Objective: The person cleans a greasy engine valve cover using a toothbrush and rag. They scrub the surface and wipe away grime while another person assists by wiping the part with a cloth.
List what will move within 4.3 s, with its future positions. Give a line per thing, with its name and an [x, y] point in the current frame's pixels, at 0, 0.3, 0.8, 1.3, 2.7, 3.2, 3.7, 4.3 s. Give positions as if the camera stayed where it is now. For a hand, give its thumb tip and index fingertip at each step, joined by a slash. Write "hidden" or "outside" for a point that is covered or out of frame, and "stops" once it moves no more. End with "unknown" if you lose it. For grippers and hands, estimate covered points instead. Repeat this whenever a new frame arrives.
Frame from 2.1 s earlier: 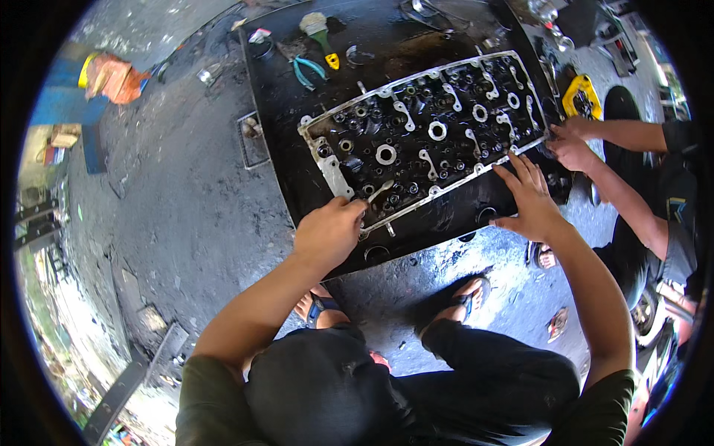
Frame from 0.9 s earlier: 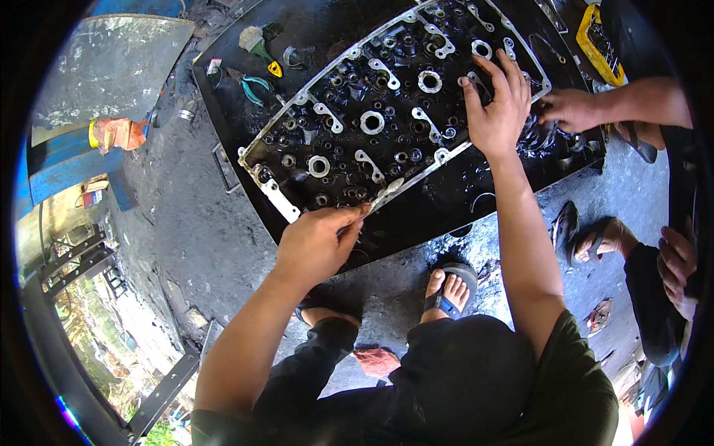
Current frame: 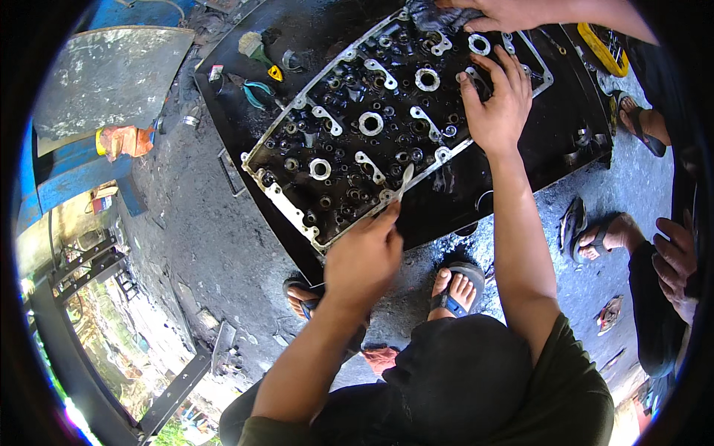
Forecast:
white and blue toothbrush: [399, 194] [394, 193] [413, 223] [398, 191] [412, 178] [385, 202] [397, 192] [398, 252]
left hand: [392, 230]/[393, 205] [372, 218]/[377, 204] [403, 245]/[406, 224] [382, 216]/[387, 199] [393, 213]/[399, 190] [377, 228]/[386, 202] [386, 241]/[386, 197] [384, 276]/[393, 250]

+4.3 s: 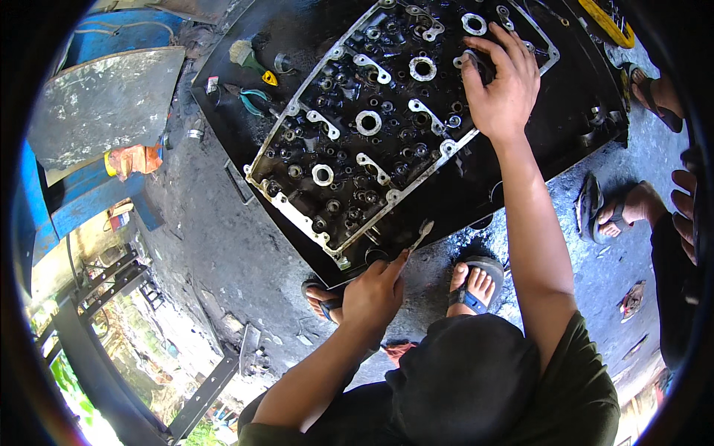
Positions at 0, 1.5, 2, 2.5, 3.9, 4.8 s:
white and blue toothbrush: [411, 250] [341, 166] [349, 141] [358, 141] [370, 213] [309, 135]
left hand: [398, 276]/[405, 248] [319, 163]/[338, 158] [341, 140]/[335, 134] [343, 137]/[331, 136] [350, 226]/[348, 217] [294, 132]/[294, 126]

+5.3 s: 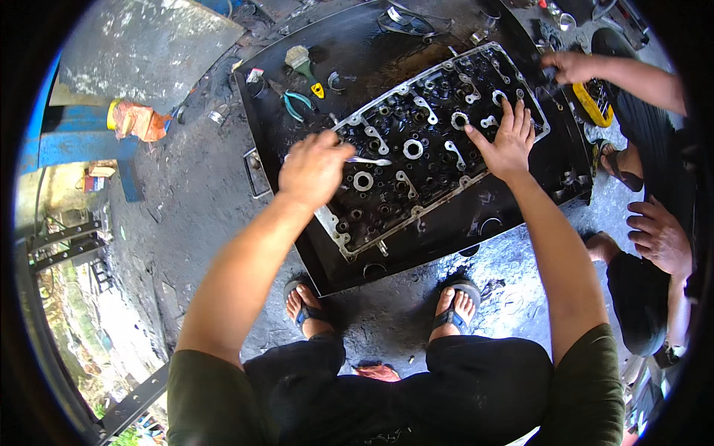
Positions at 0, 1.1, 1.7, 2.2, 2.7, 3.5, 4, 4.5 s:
white and blue toothbrush: [356, 159] [333, 250] [333, 129] [327, 123] [345, 123] [322, 143] [325, 120] [335, 128]
left hand: [335, 162]/[346, 157] [319, 250]/[319, 247] [315, 130]/[315, 127] [315, 119]/[321, 121] [327, 139]/[338, 129] [314, 148]/[320, 141] [313, 115]/[314, 116] [321, 133]/[320, 129]
right hand: [464, 130]/[507, 96] [427, 208]/[487, 155] [429, 223]/[468, 171] [423, 221]/[481, 153] [424, 221]/[483, 154] [427, 219]/[485, 151] [419, 217]/[477, 153] [418, 217]/[474, 154]

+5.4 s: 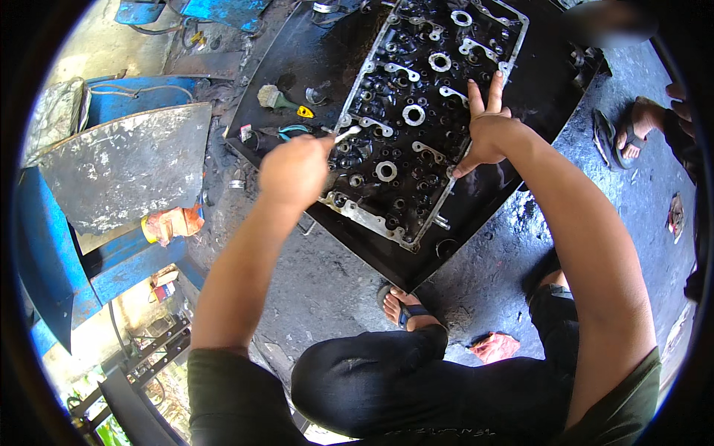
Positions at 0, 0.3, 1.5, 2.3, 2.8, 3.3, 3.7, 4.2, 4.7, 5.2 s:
white and blue toothbrush: [336, 139] [341, 139] [337, 128] [395, 247] [351, 178] [332, 141] [343, 152] [343, 153] [334, 143] [338, 149]
left hand: [318, 154]/[328, 147] [326, 158]/[337, 147] [325, 124]/[320, 121] [382, 248]/[376, 246] [338, 181]/[329, 180] [321, 129]/[313, 128] [339, 151]/[323, 140] [334, 150]/[318, 141] [332, 141]/[317, 134] [331, 142]/[315, 135]
right hand: [456, 176]/[473, 86] [457, 177]/[473, 85] [455, 178]/[471, 88] [471, 176]/[483, 86] [472, 177]/[485, 103] [469, 173]/[484, 81] [469, 176]/[483, 85] [467, 174]/[477, 81] [462, 173]/[481, 82] [459, 174]/[480, 84]

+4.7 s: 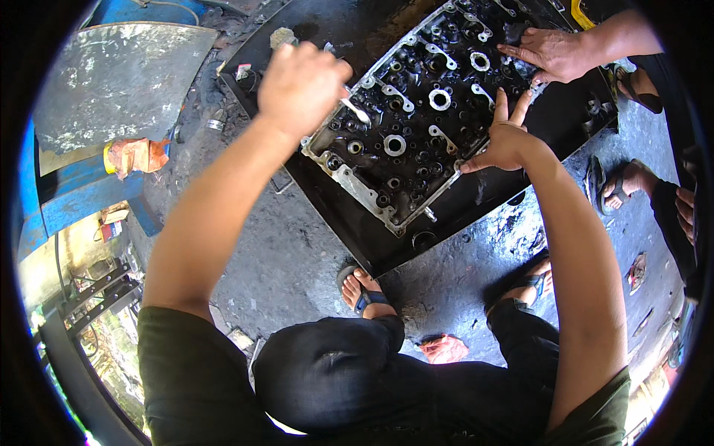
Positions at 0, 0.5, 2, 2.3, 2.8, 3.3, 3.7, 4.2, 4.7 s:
white and blue toothbrush: [346, 103] [348, 109] [280, 117] [319, 103] [324, 95] [307, 108] [339, 87] [336, 84] [285, 204]
left hand: [345, 100]/[332, 87] [343, 100]/[329, 88] [270, 117]/[250, 116] [315, 95]/[308, 82] [319, 90]/[304, 79] [299, 106]/[280, 114] [332, 86]/[315, 80] [333, 83]/[320, 73] [279, 205]/[259, 207]
right hand: [462, 171]/[503, 94] [460, 171]/[502, 96] [460, 172]/[503, 117] [458, 171]/[498, 115] [453, 166]/[497, 131] [458, 169]/[499, 115] [459, 173]/[501, 119] [459, 171]/[500, 100] [463, 173]/[502, 101]

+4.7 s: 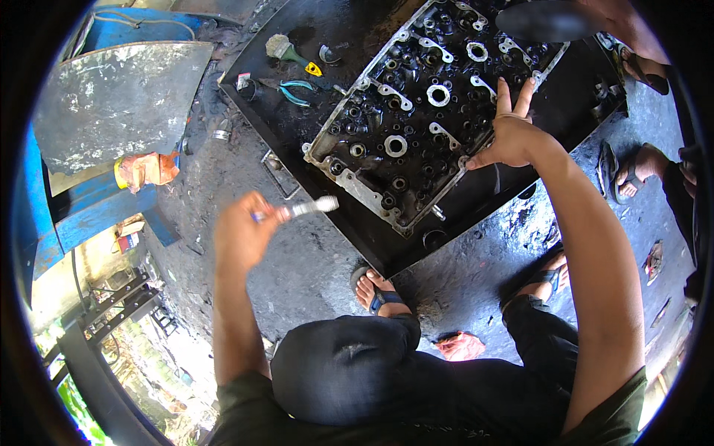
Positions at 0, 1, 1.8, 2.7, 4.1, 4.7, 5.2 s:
white and blue toothbrush: [292, 211] [351, 85] [365, 81] [366, 62] [299, 175] [379, 66] [358, 81]
left hand: [287, 212]/[267, 215] [326, 80]/[329, 81] [345, 54]/[344, 59] [349, 48]/[347, 50] [271, 193]/[270, 178] [365, 58]/[354, 59] [350, 76]/[340, 74]
right hand: [470, 168]/[506, 90] [467, 169]/[506, 84] [467, 171]/[506, 88] [456, 166]/[485, 87] [498, 57]/[504, 18] [480, 52]/[497, 23] [475, 54]/[496, 23]

